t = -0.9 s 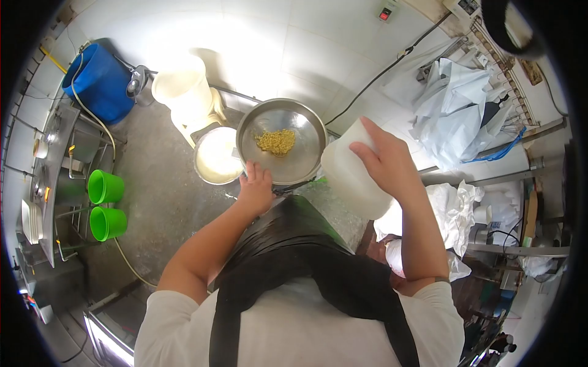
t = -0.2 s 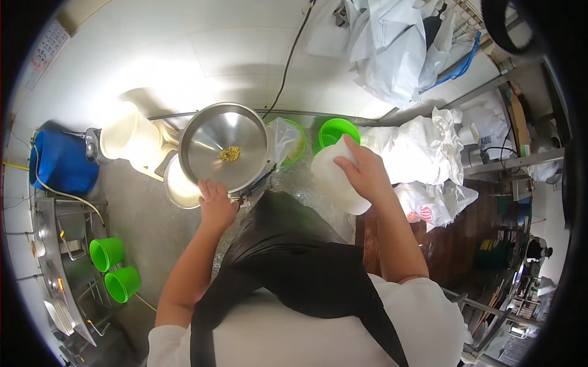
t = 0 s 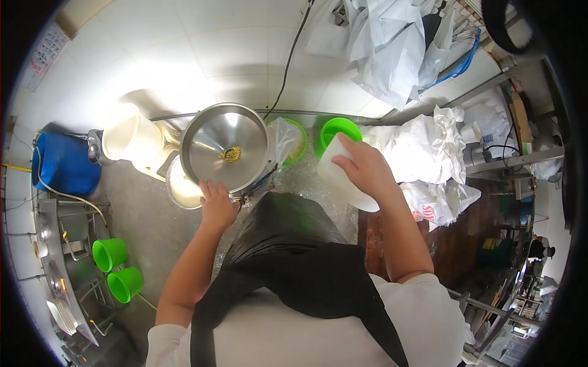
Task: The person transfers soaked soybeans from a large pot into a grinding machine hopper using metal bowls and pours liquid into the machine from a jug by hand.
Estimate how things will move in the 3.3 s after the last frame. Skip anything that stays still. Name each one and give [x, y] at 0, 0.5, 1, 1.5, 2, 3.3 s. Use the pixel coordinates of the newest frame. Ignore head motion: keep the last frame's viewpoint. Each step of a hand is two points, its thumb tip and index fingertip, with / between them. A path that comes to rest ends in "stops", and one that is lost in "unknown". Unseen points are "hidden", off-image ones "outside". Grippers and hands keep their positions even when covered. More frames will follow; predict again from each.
translucent white plastic jug: [349, 173] [320, 145] [326, 119] [334, 86] [304, 171] [231, 149]
left hand: [237, 202]/[219, 183] [239, 203]/[221, 184] [242, 202]/[225, 182] [244, 202]/[226, 181] [246, 199]/[232, 178] [245, 178]/[237, 171]
right hand: [337, 155]/[344, 133] [268, 160]/[264, 134] [250, 149]/[248, 127] [243, 116]/[238, 103] [286, 140]/[296, 112] outside

